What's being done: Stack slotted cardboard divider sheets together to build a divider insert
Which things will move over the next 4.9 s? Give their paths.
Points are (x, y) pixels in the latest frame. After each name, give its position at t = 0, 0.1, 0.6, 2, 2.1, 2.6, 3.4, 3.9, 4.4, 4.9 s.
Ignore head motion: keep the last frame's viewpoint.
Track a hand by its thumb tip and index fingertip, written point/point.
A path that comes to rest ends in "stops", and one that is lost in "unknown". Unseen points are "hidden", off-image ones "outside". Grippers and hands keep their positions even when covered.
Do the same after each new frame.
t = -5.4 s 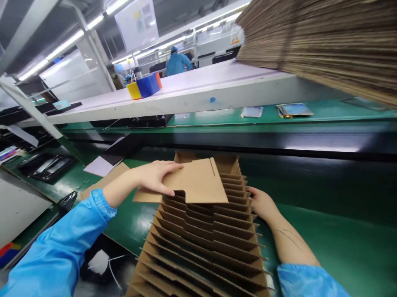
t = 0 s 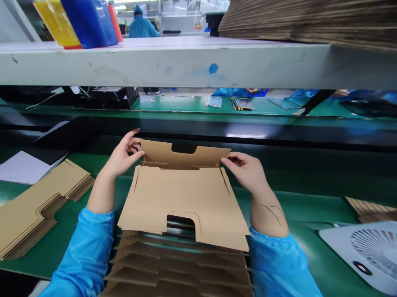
slotted cardboard divider sheet: (183, 198) (183, 198) (181, 199) (187, 155) (187, 151) (187, 148) (186, 152) (181, 154) stops
left hand: (144, 152)/(144, 139) (144, 151)/(145, 137) (137, 158)/(147, 159) (139, 155)/(140, 145) (139, 152)/(139, 145) (135, 143)/(140, 144) (135, 146)/(139, 147) (138, 148)/(140, 144) (139, 143)/(143, 137) (137, 146)/(143, 144)
right hand: (220, 160)/(223, 159) (221, 159)/(223, 156) (220, 162)/(215, 165) (238, 165)/(231, 147) (233, 165)/(231, 145) (231, 157)/(230, 145) (243, 153)/(245, 144) (224, 155)/(222, 145) (218, 158)/(221, 137) (217, 156)/(215, 146)

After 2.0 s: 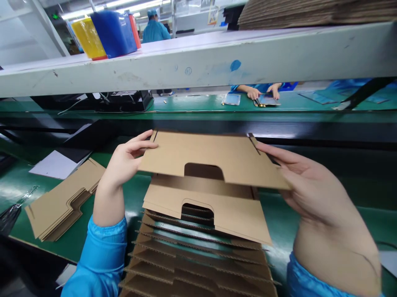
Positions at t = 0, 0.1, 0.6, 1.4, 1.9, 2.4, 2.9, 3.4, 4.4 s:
slotted cardboard divider sheet: (207, 155) (206, 151) (205, 148) (204, 152) (197, 154) (196, 152) (194, 155) (194, 156) hidden
slotted cardboard divider sheet: (203, 196) (203, 196) (203, 196) (203, 196) (203, 196) (203, 196) (203, 196) (201, 186) (203, 180)
left hand: (156, 155)/(157, 146) (156, 152)/(156, 146) (152, 143)/(156, 144) (151, 146)/(155, 147) (154, 148)/(156, 144) (155, 143)/(159, 137) (153, 146)/(158, 144) (148, 157)/(159, 153) (152, 154)/(160, 155)
right hand: (264, 168)/(255, 148) (257, 168)/(254, 145) (254, 158)/(253, 145) (270, 154)/(272, 145) (246, 156)/(243, 146) (238, 159)/(242, 137) (237, 157)/(234, 146) (243, 168)/(246, 168) (250, 172)/(248, 175)

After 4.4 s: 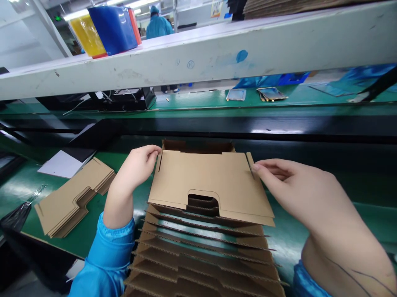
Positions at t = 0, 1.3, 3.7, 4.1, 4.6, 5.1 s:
slotted cardboard divider sheet: (207, 179) (205, 176) (215, 138) (207, 139) (203, 139) (199, 145)
left hand: (155, 152)/(163, 153) (160, 153)/(165, 151) (163, 142)/(162, 146) (160, 142)/(162, 142) (160, 145)/(162, 144) (162, 152)/(164, 154)

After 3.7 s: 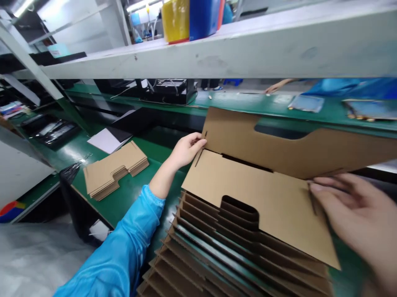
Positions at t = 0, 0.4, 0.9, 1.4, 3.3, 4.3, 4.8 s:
slotted cardboard divider sheet: (279, 150) (262, 149) (253, 148) (243, 153) (238, 160) hidden hidden
slotted cardboard divider sheet: (248, 191) (248, 191) (248, 191) (248, 191) (256, 195) (277, 151) (279, 148)
left hand: (205, 141)/(203, 145) (202, 140)/(203, 140) (198, 143)/(200, 143) (198, 150)/(199, 153) (198, 152)/(196, 149) (199, 145)/(197, 149) (202, 147)/(198, 146)

